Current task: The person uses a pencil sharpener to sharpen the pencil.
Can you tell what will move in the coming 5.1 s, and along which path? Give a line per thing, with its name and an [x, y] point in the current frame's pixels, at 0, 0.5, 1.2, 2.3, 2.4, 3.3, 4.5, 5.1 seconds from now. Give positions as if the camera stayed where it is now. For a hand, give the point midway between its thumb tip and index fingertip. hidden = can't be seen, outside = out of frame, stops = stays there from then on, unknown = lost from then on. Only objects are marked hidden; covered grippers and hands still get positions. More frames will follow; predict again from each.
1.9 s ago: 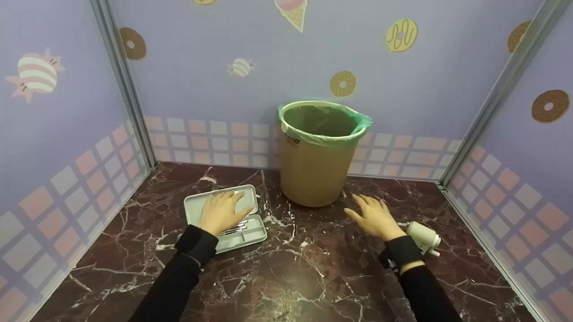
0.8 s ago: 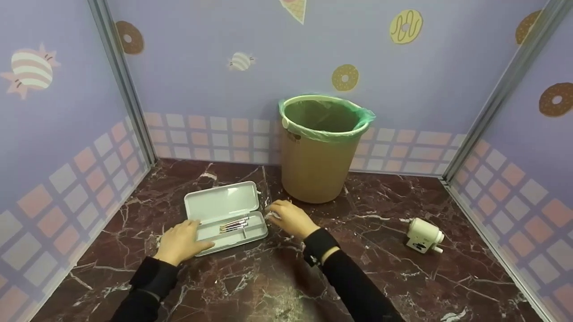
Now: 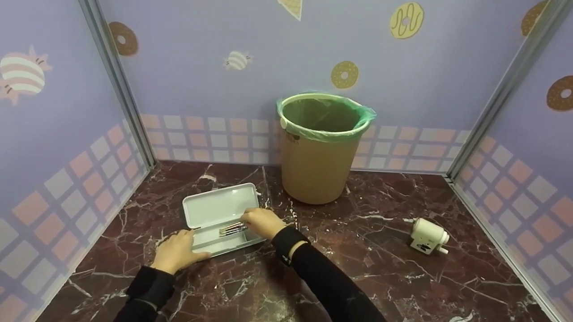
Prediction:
short red-pink patterned pencil: hidden hidden [233, 227] [240, 225] [248, 224] [300, 228] [312, 234] [311, 233]
left hand: [200, 240] [199, 241] [200, 240] [200, 241] [200, 241] [202, 240] [292, 225] [309, 229]
right hand: [241, 221] [242, 221] [246, 221] [255, 220] [260, 220] [301, 229] [313, 234] [310, 237]

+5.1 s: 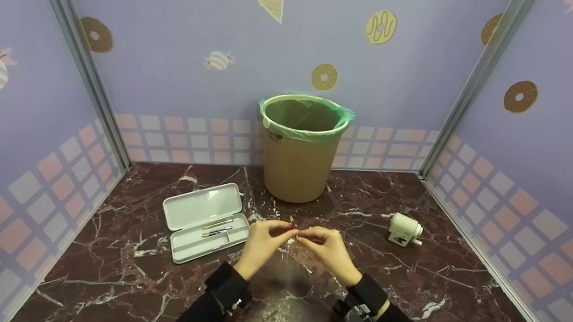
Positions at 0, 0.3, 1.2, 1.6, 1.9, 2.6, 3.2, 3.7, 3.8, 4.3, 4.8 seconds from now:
short red-pink patterned pencil: [295, 230] [296, 231] [297, 241] [297, 241] [294, 241] [292, 243] [296, 247] [291, 248] stops
left hand: [294, 226] [293, 228] [282, 240] [282, 240] [284, 239] [281, 241] [280, 245] [275, 246] stops
right hand: [294, 234] [294, 234] [292, 241] [293, 242] [294, 242] [299, 242] [315, 237] [382, 218] [391, 217] [404, 224] [403, 224]

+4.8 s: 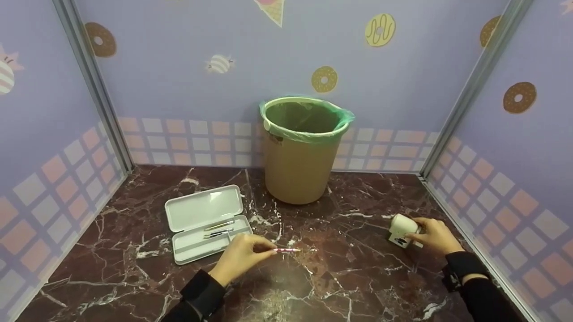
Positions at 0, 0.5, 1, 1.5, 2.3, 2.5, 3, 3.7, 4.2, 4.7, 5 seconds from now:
short red-pink patterned pencil: [288, 250] [290, 249] [293, 251] [293, 254] [290, 259] [289, 260] [288, 260] [289, 260] [289, 260] [293, 261] [294, 262]
white hand-crank pencil sharpener: [403, 231] [384, 233] [345, 246] [326, 261] [313, 266] stops
left hand: [272, 248] [274, 248] [276, 249] [278, 252] [278, 256] [278, 257] [277, 257] [277, 258] [279, 257] [288, 258] [289, 258]
right hand: [404, 225] [384, 227] [345, 239] [326, 253] [314, 259] stops

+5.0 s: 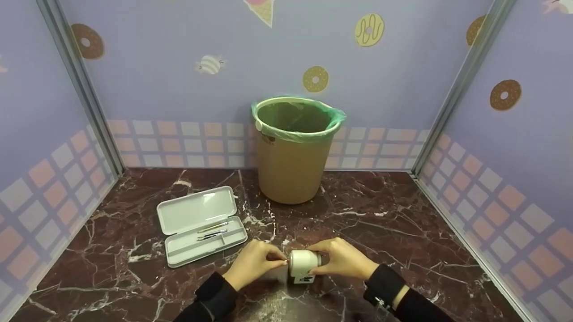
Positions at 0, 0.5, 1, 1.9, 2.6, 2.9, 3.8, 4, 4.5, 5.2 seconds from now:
left hand: [283, 258] [283, 257] [288, 261] [291, 268] stops
right hand: [304, 259] [304, 259] [299, 259] [294, 260] [308, 266] [309, 267] [309, 275] [311, 279] stops

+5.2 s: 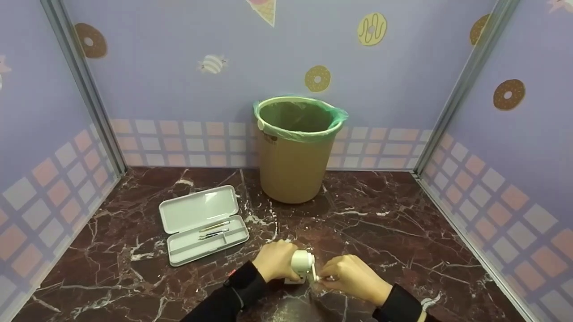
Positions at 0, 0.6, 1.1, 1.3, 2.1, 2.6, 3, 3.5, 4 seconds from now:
right hand: [315, 280] [317, 273] [318, 265] [317, 261] [316, 249] [314, 242] [314, 240] [313, 241] [313, 245]

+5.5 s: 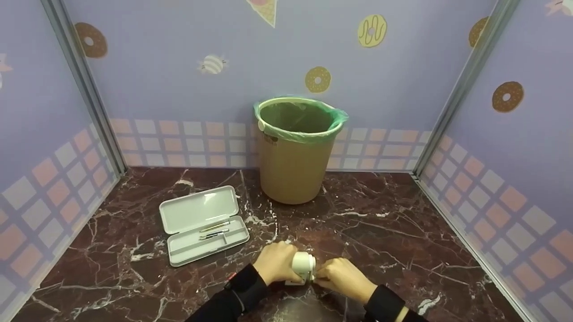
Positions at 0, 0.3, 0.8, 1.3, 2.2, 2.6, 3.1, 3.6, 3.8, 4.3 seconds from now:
right hand: [314, 278] [317, 281] [319, 285] [322, 284] [319, 269] [320, 262] [318, 256] [318, 252] [318, 249] [315, 244]

